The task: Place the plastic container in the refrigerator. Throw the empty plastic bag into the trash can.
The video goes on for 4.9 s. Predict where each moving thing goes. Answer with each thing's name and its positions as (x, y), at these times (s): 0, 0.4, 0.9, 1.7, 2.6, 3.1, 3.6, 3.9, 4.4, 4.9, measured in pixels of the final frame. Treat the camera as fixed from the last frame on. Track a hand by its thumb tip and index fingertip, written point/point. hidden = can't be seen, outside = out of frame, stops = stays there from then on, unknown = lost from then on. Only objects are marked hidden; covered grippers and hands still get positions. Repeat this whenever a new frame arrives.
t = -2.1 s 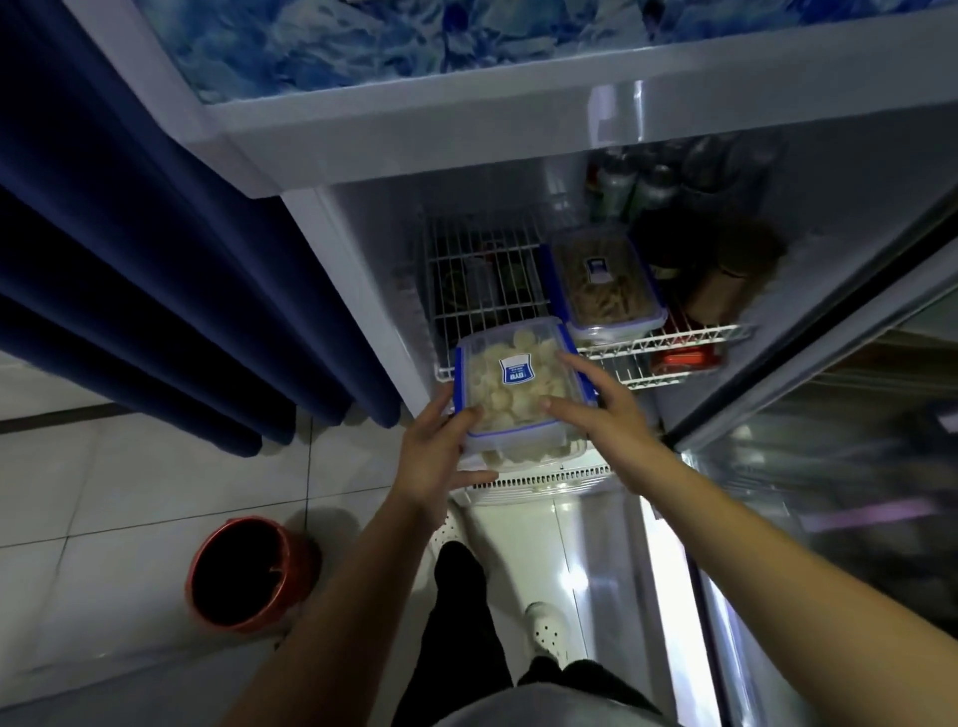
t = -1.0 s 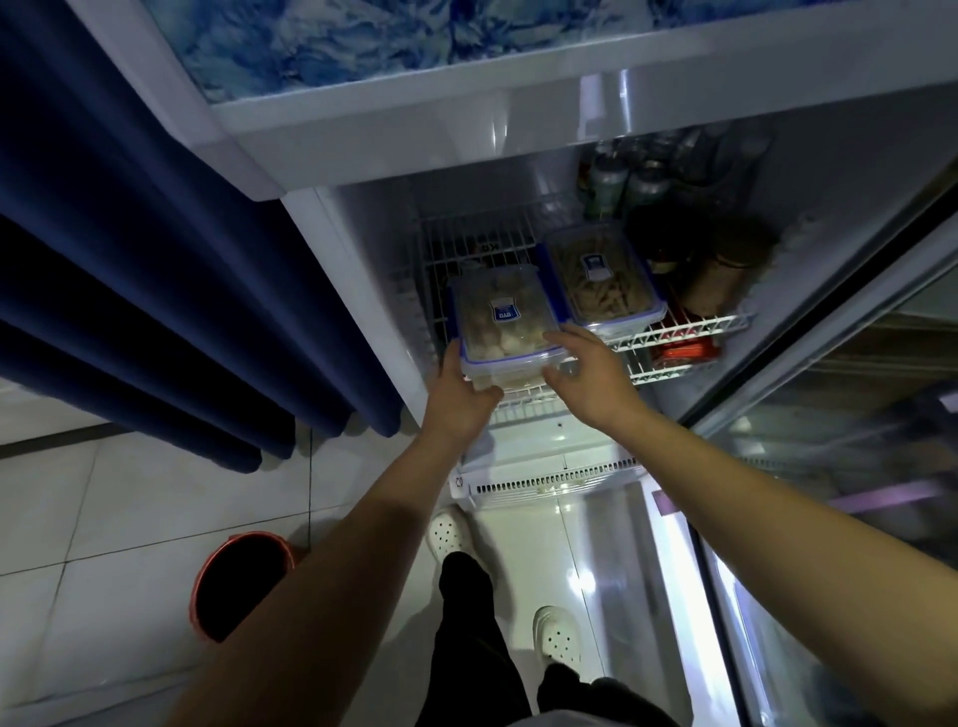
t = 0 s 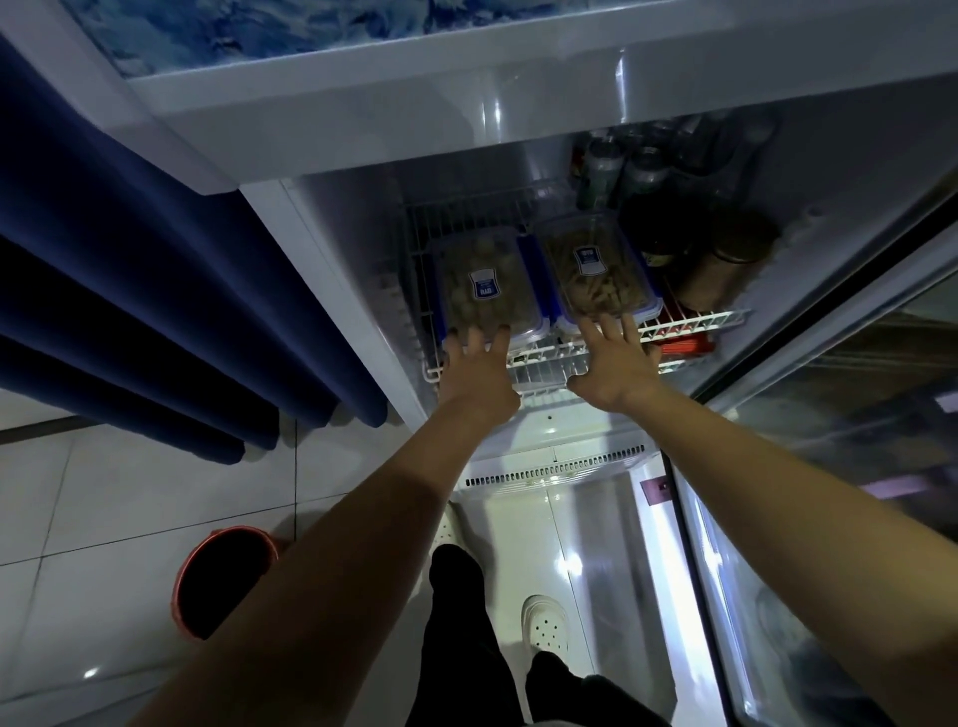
glass refrigerator door: (838, 465) (838, 465) (838, 465) outside (652, 483) (605, 365) (601, 350) (601, 350) (601, 350) hidden
left hand: (503, 392)/(502, 326) (536, 406)/(521, 326) outside unknown
right hand: (567, 378)/(582, 312) (602, 409)/(621, 333) outside unknown

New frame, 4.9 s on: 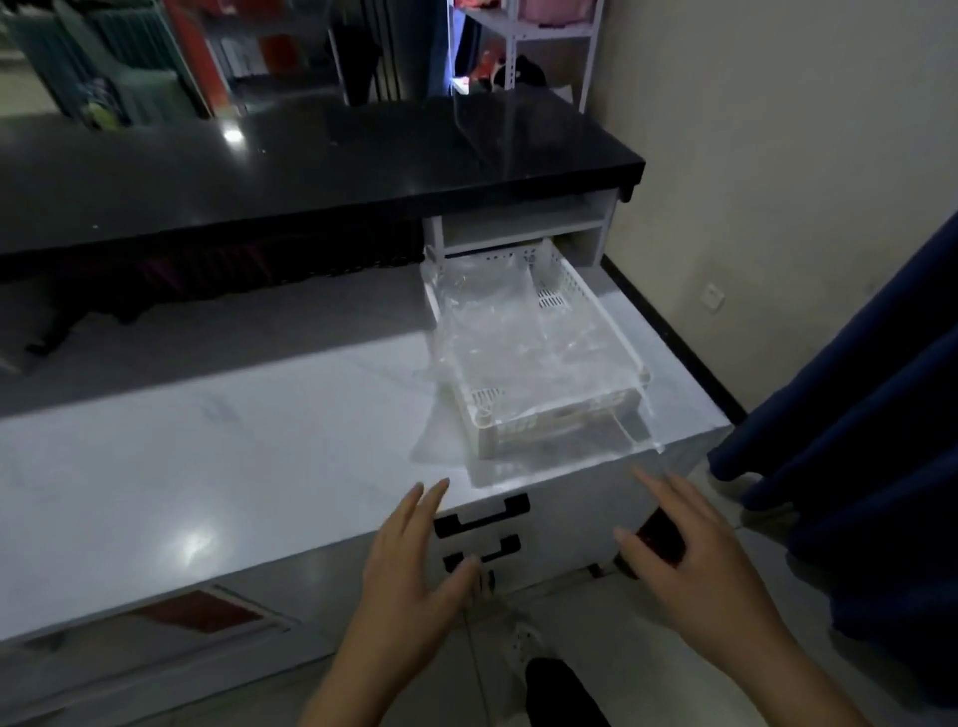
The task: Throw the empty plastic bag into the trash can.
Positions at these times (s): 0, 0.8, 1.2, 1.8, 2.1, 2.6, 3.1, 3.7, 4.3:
clear plastic drawstring bag: (516, 337) (517, 351) (502, 349) (288, 489) (296, 492) (267, 492) (298, 501) stops
clear plastic drawstring bag: hidden hidden hidden (542, 353) (542, 353) (542, 353) (542, 353) (461, 297) (253, 420)
left hand: (475, 551)/(449, 474) (401, 384)/(399, 372) (403, 386)/(395, 366) (172, 526)/(155, 486) (276, 456)/(244, 431) (323, 416)/(288, 390) (525, 323)/(514, 286) (379, 317)/(372, 292) (161, 453)/(177, 438)
right hand: (612, 529)/(627, 463) (467, 277)/(475, 279) (426, 265)/(438, 269) (269, 435)/(257, 374) (295, 481)/(291, 436) (357, 400)/(355, 351) (598, 417)/(614, 392) (520, 298)/(535, 280) (271, 359)/(267, 365)

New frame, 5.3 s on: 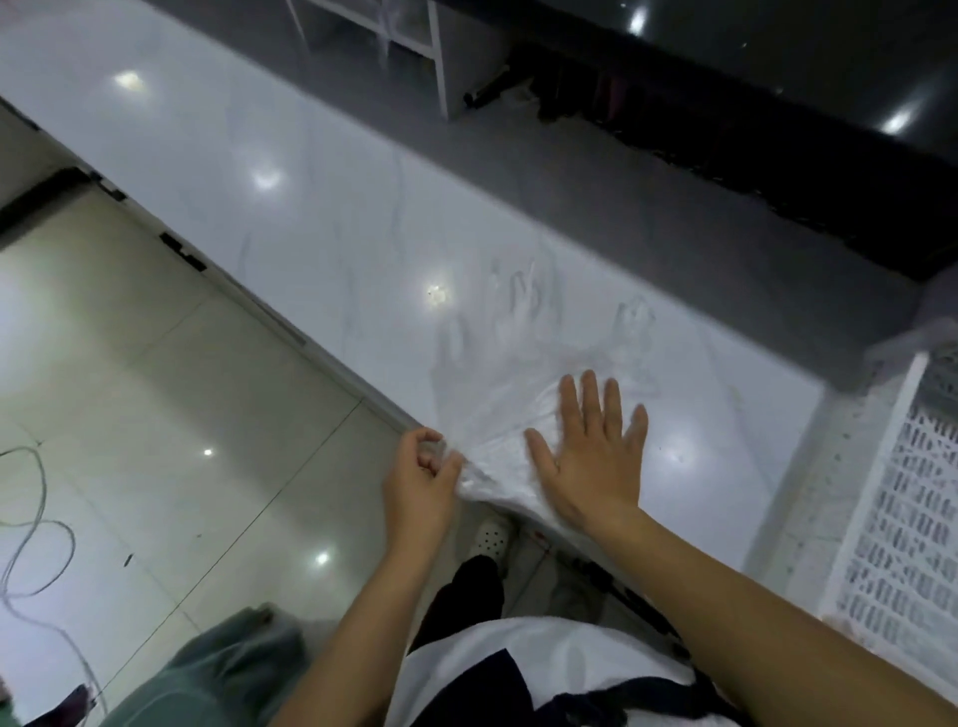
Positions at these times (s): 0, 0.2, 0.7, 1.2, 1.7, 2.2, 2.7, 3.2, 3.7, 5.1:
clear plastic drawstring bag: (524, 412) (526, 416) (480, 411) (513, 397) (754, 397) outside outside outside outside (764, 692)
clear plastic drawstring bag: (524, 412) (526, 416) (477, 410) (504, 391) (765, 394) outside outside outside outside (767, 694)
left hand: (459, 451)/(444, 438) (473, 449)/(423, 434) (448, 428)/(427, 413) (433, 418)/(459, 393) (610, 402)/(679, 396) outside outside outside outside outside/(777, 709)
right hand: (536, 428)/(573, 378) (538, 426)/(581, 377) (489, 416)/(505, 354) (544, 388)/(571, 340) (632, 492)/(733, 400) outside outside outside outside outside

